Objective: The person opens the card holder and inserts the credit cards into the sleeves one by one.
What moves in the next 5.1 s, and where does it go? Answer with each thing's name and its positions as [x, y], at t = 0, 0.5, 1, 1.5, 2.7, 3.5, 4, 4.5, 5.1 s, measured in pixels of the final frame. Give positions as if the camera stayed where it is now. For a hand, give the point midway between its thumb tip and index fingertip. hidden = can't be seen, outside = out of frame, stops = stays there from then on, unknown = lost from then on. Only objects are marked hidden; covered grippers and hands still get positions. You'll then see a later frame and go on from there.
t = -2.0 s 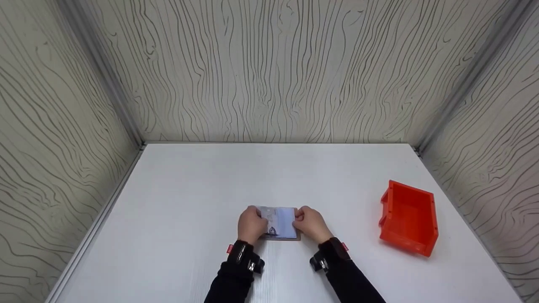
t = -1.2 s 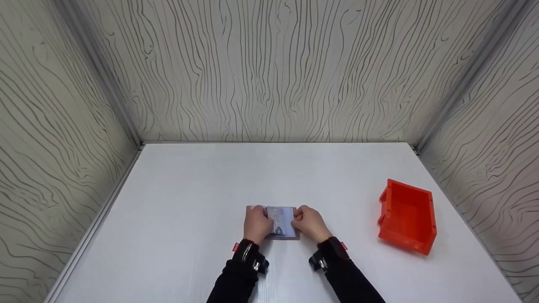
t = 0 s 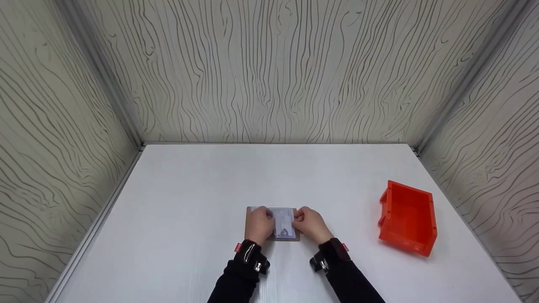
tan leather card holder: [274, 224] [274, 224] [274, 224] [274, 223] [273, 223] [277, 222] [281, 222] stops
left hand: [277, 225] [264, 220] [256, 219] [254, 219] [255, 218] [265, 215] [274, 215] [287, 220] [287, 230]

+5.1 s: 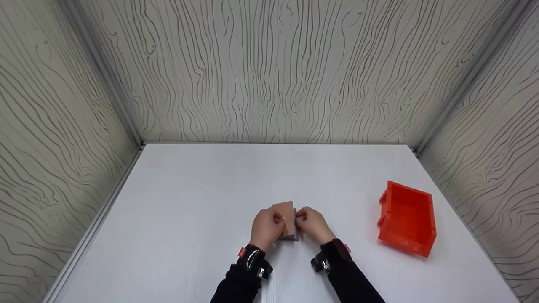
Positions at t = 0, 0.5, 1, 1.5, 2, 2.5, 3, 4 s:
right hand: [303, 225] [303, 226] [309, 222] [320, 217] [322, 223] [321, 228] [315, 229] [303, 224]

